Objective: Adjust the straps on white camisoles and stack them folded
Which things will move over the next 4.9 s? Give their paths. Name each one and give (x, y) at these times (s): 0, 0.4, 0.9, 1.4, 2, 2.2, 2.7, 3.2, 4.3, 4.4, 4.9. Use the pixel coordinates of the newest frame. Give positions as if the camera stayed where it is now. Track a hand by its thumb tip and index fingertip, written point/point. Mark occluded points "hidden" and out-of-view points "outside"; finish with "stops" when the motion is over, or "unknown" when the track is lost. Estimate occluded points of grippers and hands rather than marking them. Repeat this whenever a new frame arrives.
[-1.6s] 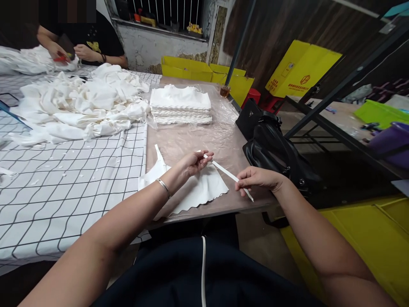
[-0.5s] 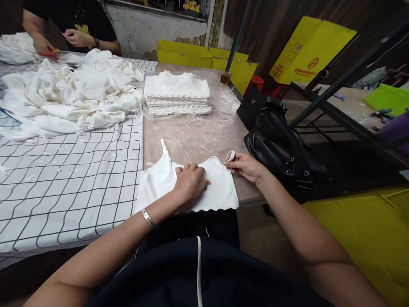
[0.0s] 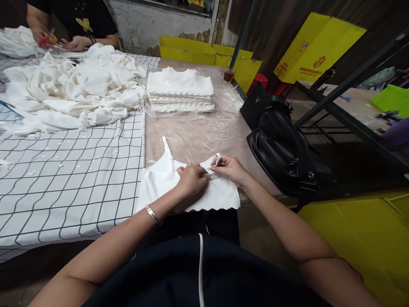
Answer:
white camisole: (190, 188) (189, 188) (189, 188) (189, 188) (187, 188) (187, 187) (197, 185) (195, 181) (196, 106) (199, 64) (192, 134)
left hand: (209, 177)/(207, 179) (209, 176)/(206, 181) (210, 176)/(207, 182) (209, 177)/(206, 183) (213, 194)/(216, 183) (222, 219)/(225, 195) (215, 180)/(214, 175) (207, 180)/(209, 177) (139, 72)/(137, 62) (135, 33)/(134, 19) (163, 141)/(161, 134)
right hand: (209, 169)/(214, 165) (207, 172)/(214, 167) (213, 172)/(217, 169) (207, 172)/(212, 169) (215, 164)/(213, 160) (213, 140)/(213, 135) (187, 162)/(180, 147) (168, 212)/(143, 194) (239, 85)/(248, 86) (244, 62)/(250, 60) (217, 134)/(225, 132)

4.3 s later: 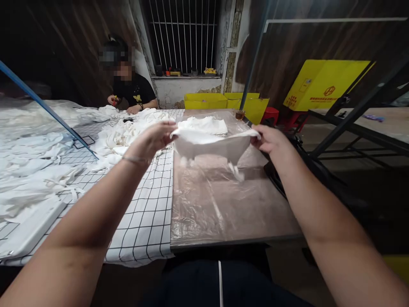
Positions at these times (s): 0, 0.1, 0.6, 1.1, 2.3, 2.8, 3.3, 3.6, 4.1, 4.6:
white camisole: (214, 145) (215, 117) (211, 166) (211, 168) (201, 115) (200, 126) stops
white camisole: hidden hidden hidden hidden hidden hidden (140, 146) (140, 128) (193, 184) (204, 182)
left hand: (176, 129)/(176, 124) (176, 109)/(176, 103) (187, 173)/(186, 166) (186, 171)/(179, 167) (178, 114)/(178, 110) (179, 132)/(178, 129) (145, 140)/(143, 138) (140, 112)/(133, 114) (187, 135)/(179, 132) (196, 184)/(196, 181)
right hand: (247, 128)/(255, 128) (249, 112)/(254, 110) (234, 165)/(241, 163) (237, 170)/(243, 165) (226, 114)/(228, 111) (222, 128)/(229, 125) unknown

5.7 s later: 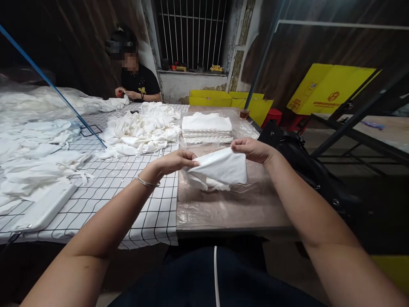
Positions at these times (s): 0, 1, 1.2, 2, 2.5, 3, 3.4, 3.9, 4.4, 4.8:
white camisole: (219, 168) (219, 184) (220, 183) (220, 159) (223, 140) (220, 196) (214, 197) (211, 201) (219, 201) (214, 203)
left hand: (200, 166)/(198, 166) (194, 189)/(192, 192) (207, 191)/(203, 190) (185, 138)/(185, 141) (184, 135)/(182, 136) (180, 214)/(182, 215) (202, 228)/(204, 205) (197, 238)/(202, 210) (196, 239)/(201, 212) (199, 226)/(200, 214)
right hand: (228, 150)/(232, 151) (254, 192)/(255, 193) (248, 190)/(250, 188) (257, 149)/(261, 148) (259, 144)/(264, 142) (264, 209)/(265, 206) (248, 213)/(246, 205) (250, 213)/(252, 213) (247, 193)/(246, 195) (195, 152)/(197, 149)

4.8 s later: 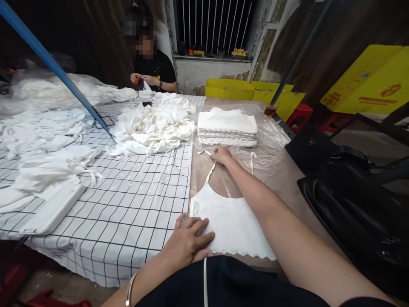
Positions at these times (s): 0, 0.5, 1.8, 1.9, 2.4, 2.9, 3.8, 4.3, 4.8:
left hand: (212, 254)/(213, 236) (214, 247)/(213, 237) (214, 206)/(209, 203) (216, 211)/(211, 205) (223, 209)/(220, 212) stops
right hand: (210, 156)/(213, 152) (210, 140)/(210, 142) (233, 190)/(237, 190) (230, 189)/(234, 190) (226, 204)/(227, 206) (225, 206)/(227, 209) stops

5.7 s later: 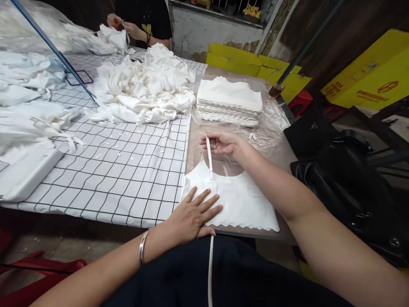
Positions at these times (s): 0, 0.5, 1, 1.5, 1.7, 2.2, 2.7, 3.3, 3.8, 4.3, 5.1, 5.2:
white camisole: (229, 201) (230, 200) (228, 199) (228, 197) (227, 198) (227, 198) (226, 199) (226, 199) (223, 197) (220, 196) (235, 202) (232, 202)
left hand: (214, 234)/(223, 208) (212, 234)/(224, 210) (203, 206)/(208, 189) (211, 206)/(212, 189) (219, 207)/(219, 183) (216, 198)/(215, 178) (217, 206)/(214, 184) (219, 188)/(216, 168) (230, 149)/(230, 150) (244, 142)/(245, 144) (276, 198)/(267, 196) (260, 179)/(272, 174)
right hand: (205, 138)/(203, 140) (203, 142)/(209, 142) (202, 143)/(203, 140) (201, 141)/(203, 138) (204, 143)/(205, 137) (203, 156)/(209, 154) (198, 144)/(203, 135) (202, 142)/(206, 135) (249, 181)/(249, 180) (239, 199)/(238, 193) (263, 179)/(257, 182) (260, 183)/(256, 187)

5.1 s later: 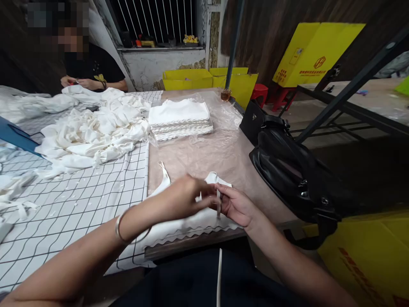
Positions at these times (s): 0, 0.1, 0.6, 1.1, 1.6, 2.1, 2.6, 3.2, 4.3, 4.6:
white camisole: (187, 213) (189, 213) (195, 208) (197, 207) (194, 208) (193, 208) (194, 209) (194, 209) (192, 210) (192, 212)
left hand: (217, 197)/(216, 197) (207, 182)/(219, 173) (215, 169)/(218, 170) (213, 172)/(216, 169) (207, 187)/(202, 185) (205, 192)/(206, 192) (209, 192)/(207, 195) (209, 193)/(206, 196) (220, 251)/(224, 220) (149, 221)/(139, 233)
right hand: (215, 180)/(208, 185) (213, 184)/(208, 190) (225, 210)/(224, 218) (253, 182)/(253, 184) (221, 152)/(228, 154) (214, 173)/(219, 173) (212, 187)/(215, 188) (211, 189)/(215, 190) (206, 153)/(206, 151) (228, 189)/(242, 190)

